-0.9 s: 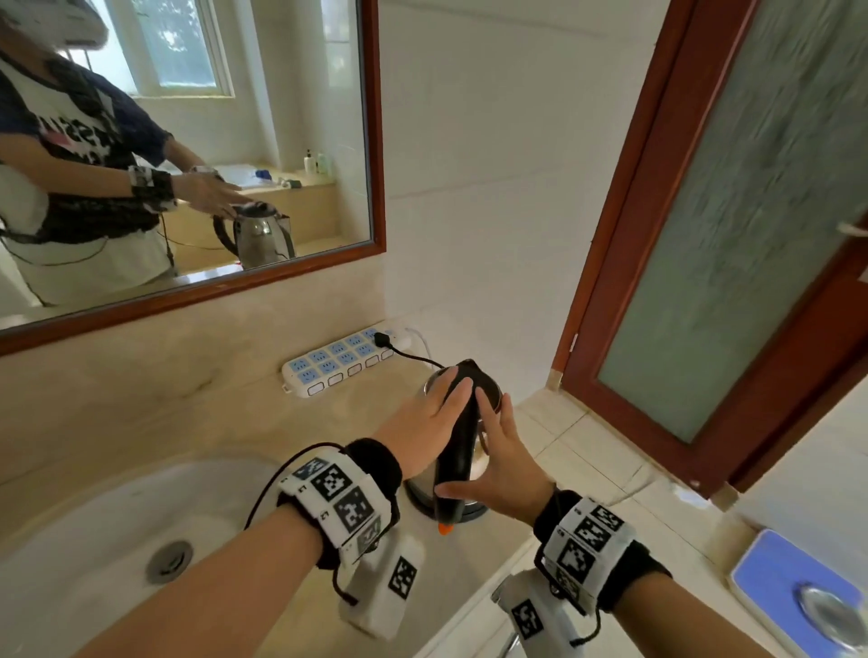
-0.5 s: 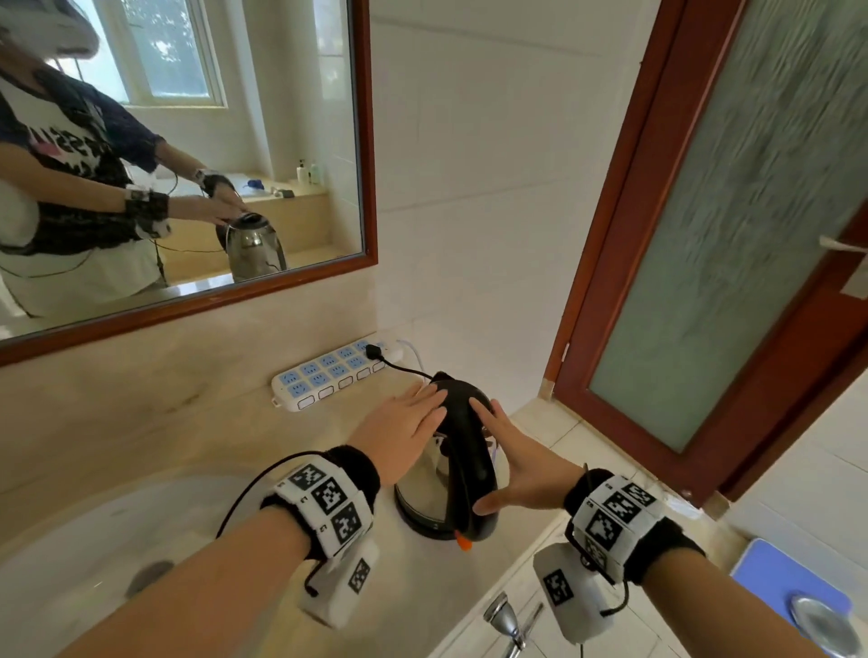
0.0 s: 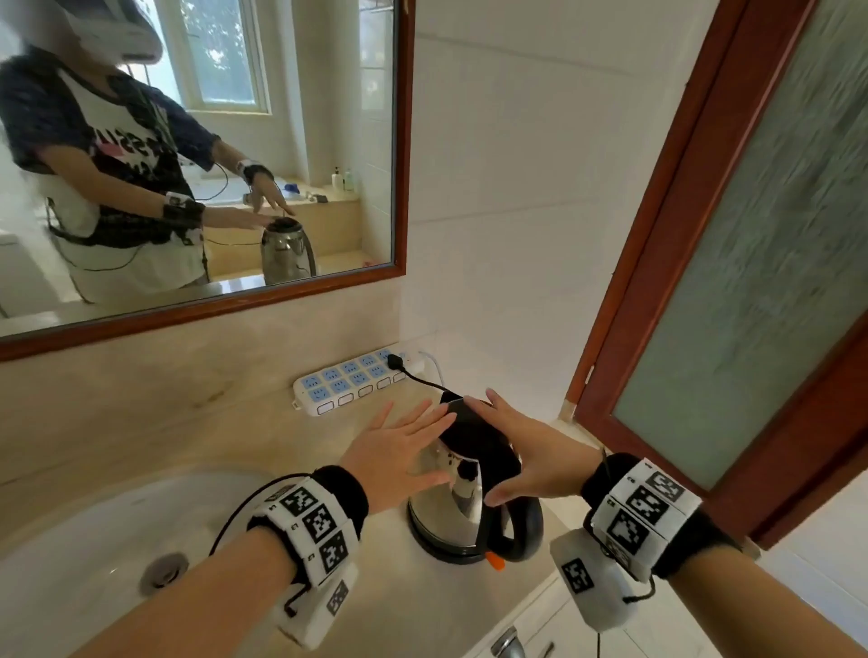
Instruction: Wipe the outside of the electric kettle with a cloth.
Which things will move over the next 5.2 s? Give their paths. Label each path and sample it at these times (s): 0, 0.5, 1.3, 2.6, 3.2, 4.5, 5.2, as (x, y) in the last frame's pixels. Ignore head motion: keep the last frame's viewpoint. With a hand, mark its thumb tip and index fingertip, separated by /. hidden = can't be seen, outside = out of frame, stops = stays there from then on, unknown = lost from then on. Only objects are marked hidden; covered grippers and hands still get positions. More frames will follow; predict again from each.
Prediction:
olive green cloth: hidden outside outside (373, 420) (446, 437) (413, 483) (534, 469)
left hand: (454, 469)/(457, 404) outside outside (339, 444)/(347, 343) (394, 417)/(463, 385) (410, 400)/(470, 365) (488, 470)/(506, 408)
right hand: (482, 499)/(465, 389) (8, 549)/outside outside (410, 402)/(390, 361) (426, 473)/(413, 465) (420, 526)/(414, 511) (521, 476)/(509, 471)

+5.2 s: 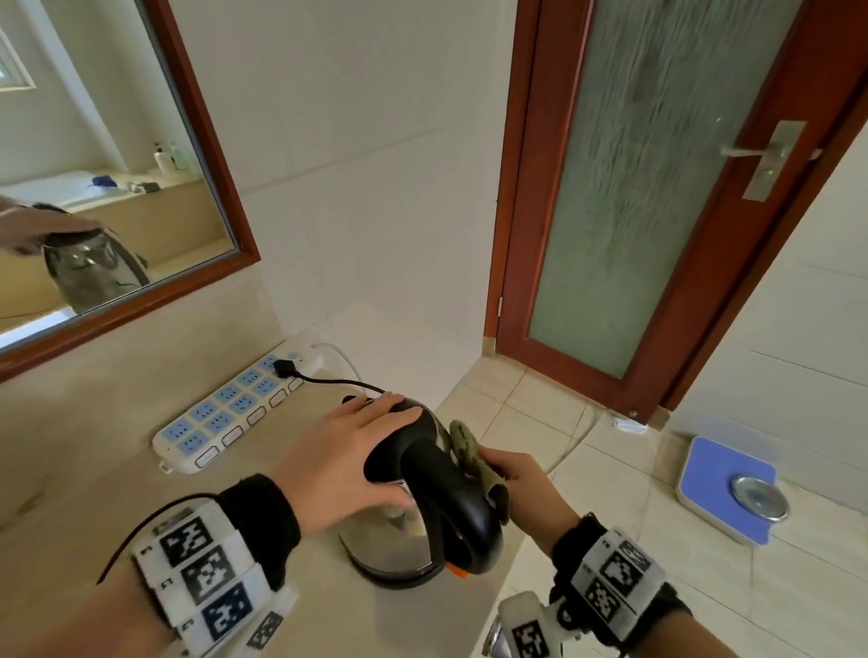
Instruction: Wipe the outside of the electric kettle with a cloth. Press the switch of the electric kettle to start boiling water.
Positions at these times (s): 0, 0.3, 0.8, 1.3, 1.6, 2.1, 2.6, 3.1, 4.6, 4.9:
olive green cloth: (475, 464) (479, 488) (465, 463) (443, 419) (463, 448) (428, 411) outside hidden hidden hidden
left hand: (419, 498)/(422, 400) (421, 510)/(426, 405) (407, 500)/(416, 395) (407, 496)/(418, 393) (403, 499)/(413, 392) (405, 472)/(386, 349) outside unknown
right hand: (463, 468)/(448, 467) (474, 484)/(451, 476) (460, 456)/(435, 435) (439, 397)/(414, 373) (458, 430)/(430, 427) (417, 385)/(384, 363) outside unknown

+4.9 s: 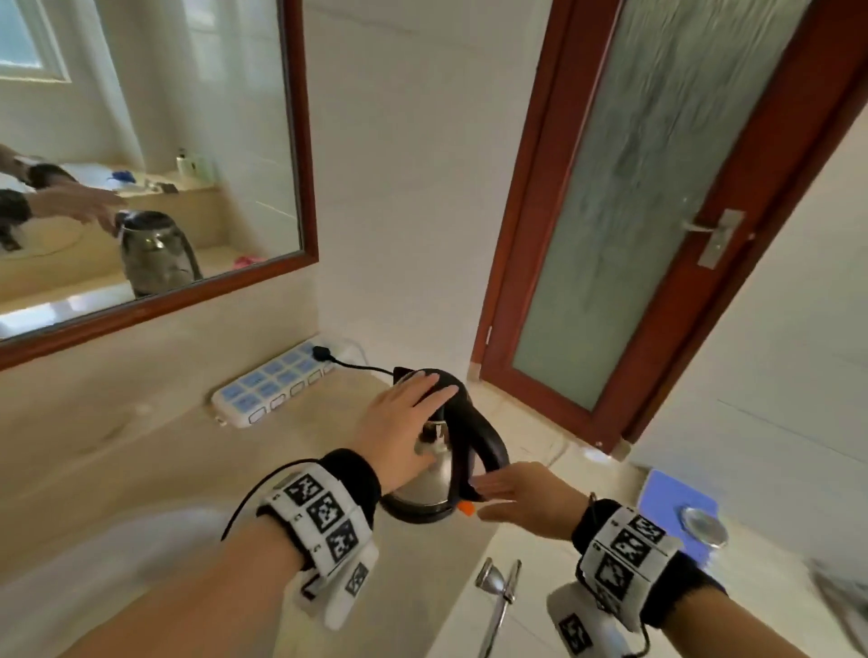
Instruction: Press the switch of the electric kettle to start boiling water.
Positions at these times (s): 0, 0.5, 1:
right hand: (478, 514)/(470, 484) (463, 549)/(456, 517) (469, 560)/(456, 522)

